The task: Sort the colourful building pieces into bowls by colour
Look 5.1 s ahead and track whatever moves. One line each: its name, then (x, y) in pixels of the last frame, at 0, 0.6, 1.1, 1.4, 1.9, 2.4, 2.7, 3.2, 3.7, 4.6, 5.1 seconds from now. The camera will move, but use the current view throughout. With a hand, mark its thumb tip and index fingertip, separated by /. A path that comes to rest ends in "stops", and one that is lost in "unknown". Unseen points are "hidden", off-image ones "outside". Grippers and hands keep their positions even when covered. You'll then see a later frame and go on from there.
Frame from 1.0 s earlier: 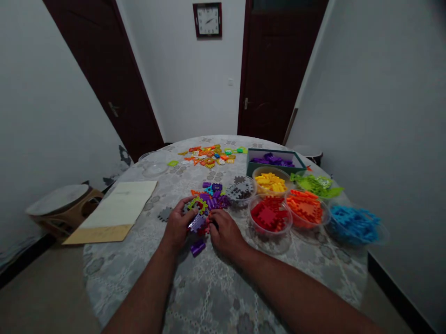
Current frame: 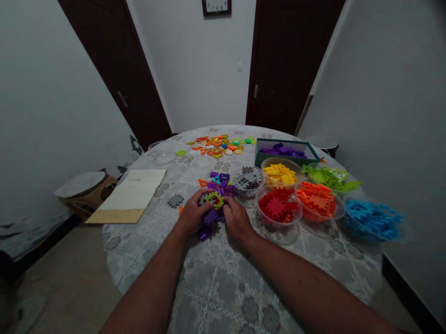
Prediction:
lime green square frame piece: (214, 199) (218, 197) (223, 193) (224, 193) (221, 193) (214, 194) (313, 163) hidden hidden hidden hidden
purple square tile: (210, 217) (215, 215) (220, 213) (218, 213) (215, 211) (211, 209) (212, 207) stops
right hand: (226, 207)/(219, 202) (226, 201)/(223, 204) (231, 196)/(227, 200) (231, 196)/(228, 200) (230, 196)/(225, 198) (225, 199)/(220, 196) (327, 164)/(319, 163) (347, 174)/(340, 167) (311, 169)/(308, 169) (308, 172)/(305, 168) (329, 158)/(323, 158)

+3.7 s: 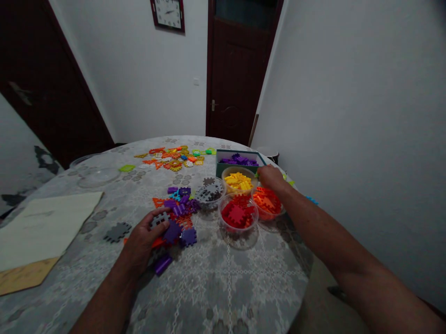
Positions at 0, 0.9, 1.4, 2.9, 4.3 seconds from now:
purple square tile: (172, 232) (173, 233) (174, 233) (179, 224) (193, 219)
orange curved piece: (158, 243) (160, 243) (160, 243) (166, 239) (155, 233)
left hand: (172, 219)/(168, 208) (174, 221)/(171, 211) (174, 221)/(171, 211) (167, 216)/(170, 211) (160, 215)/(160, 211)
right hand: (261, 177)/(259, 176) (260, 179)/(257, 176) (272, 166)/(269, 166) (178, 238)/(186, 216) (200, 221)/(188, 211)

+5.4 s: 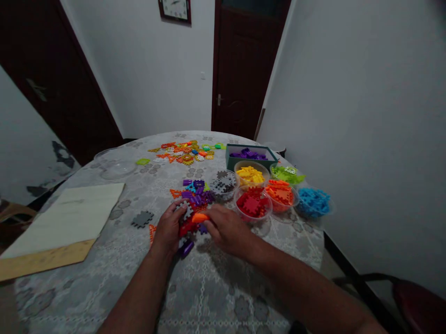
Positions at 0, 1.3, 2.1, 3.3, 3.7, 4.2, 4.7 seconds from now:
grey gear piece: (184, 210) (186, 211) (219, 181) hidden hidden hidden hidden
red toothed tile: (189, 225) (189, 227) (187, 227) (223, 189) (252, 198) hidden hidden
red toothed tile: hidden hidden hidden (192, 219) (185, 213) (184, 210) (188, 212)
left hand: (190, 206)/(188, 199) (191, 204)/(190, 202) (187, 211)/(191, 204) (195, 204)/(192, 214) (185, 201)/(185, 210) (184, 201)/(184, 208) (186, 202)/(187, 207)
right hand: (206, 222)/(201, 220) (222, 219)/(215, 207) (212, 188)/(218, 177) (226, 194)/(221, 182) (256, 196)/(250, 189) (193, 248)/(181, 244) (197, 236)/(186, 230)

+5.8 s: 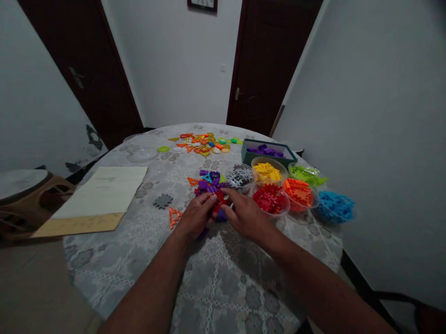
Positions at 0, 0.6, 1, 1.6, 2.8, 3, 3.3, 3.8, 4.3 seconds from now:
red toothed tile: (220, 199) (274, 182) hidden hidden hidden hidden hidden hidden hidden
purple curved piece: (202, 234) (202, 234) (202, 234) (202, 234) (216, 220) (218, 217) (224, 215) (224, 211) (222, 215)
left hand: (218, 195)/(219, 204) (214, 195)/(211, 195) (172, 186)/(171, 185) (180, 199)/(177, 192) (205, 199)/(207, 202) (208, 208)/(211, 203) (212, 230)/(214, 205) (217, 231)/(215, 207) (218, 226)/(215, 209)
right hand: (226, 205)/(220, 191) (283, 185)/(279, 178) (264, 198)/(258, 194) (204, 244)/(207, 213) (214, 225)/(212, 212) (219, 222)/(212, 212) (222, 218)/(216, 211) (220, 216)/(217, 211) (220, 220)/(216, 215)

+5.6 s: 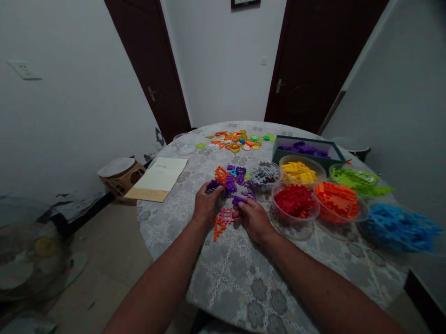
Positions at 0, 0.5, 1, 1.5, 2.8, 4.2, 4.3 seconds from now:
purple curved piece: (239, 200) (235, 208) (298, 144) hidden hidden hidden hidden
purple square tile: (213, 186) (216, 185) (221, 186) (225, 190) (227, 187) stops
orange square frame piece: (222, 175) (223, 177) (230, 179) (235, 183) (236, 189) (351, 180) (340, 194)
left hand: (222, 186)/(218, 184) (226, 187)/(222, 185) (229, 190)/(227, 187) (232, 195)/(231, 190) (233, 192)/(230, 184) (232, 188)/(227, 184) (231, 187)/(226, 183)
right hand: (236, 203)/(235, 202) (240, 210)/(231, 207) (297, 142)/(298, 135) (243, 181)/(240, 180) (322, 198)/(313, 193) (360, 190)/(365, 177) (357, 195)/(355, 185)

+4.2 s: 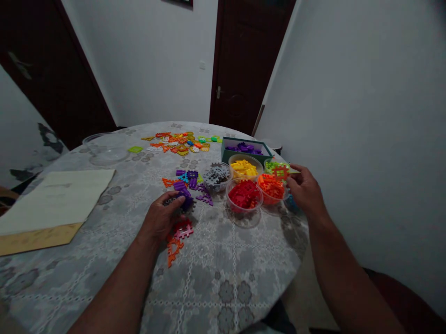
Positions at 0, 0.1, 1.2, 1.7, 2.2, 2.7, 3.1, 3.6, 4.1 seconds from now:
purple square tile: (183, 197) (183, 197) (174, 194) (174, 194) (174, 194) (174, 195) (174, 193) (178, 192) (177, 193)
orange triangle frame piece: (174, 250) (174, 250) (174, 250) (174, 250) (174, 250) (173, 244) (190, 257) (293, 176) hidden
red square frame piece: (183, 229) (183, 229) (185, 230) (208, 210) (235, 199) (243, 193) stops
orange square frame piece: (280, 172) (275, 183) hidden hidden hidden hidden hidden hidden hidden
left hand: (187, 198)/(181, 194) (185, 196)/(179, 193) (170, 195)/(166, 190) (169, 194)/(165, 190) (169, 194)/(166, 191) (167, 193)/(163, 191) (168, 194)/(164, 190) (172, 194)/(168, 189) (172, 195)/(169, 190)
right hand: (286, 178)/(287, 168) (285, 182)/(283, 175) (188, 240)/(180, 226) (207, 218)/(205, 202) (227, 207)/(223, 198) (174, 260)/(171, 257) (199, 250)/(195, 249) (297, 180)/(296, 176) (289, 182)/(289, 183)

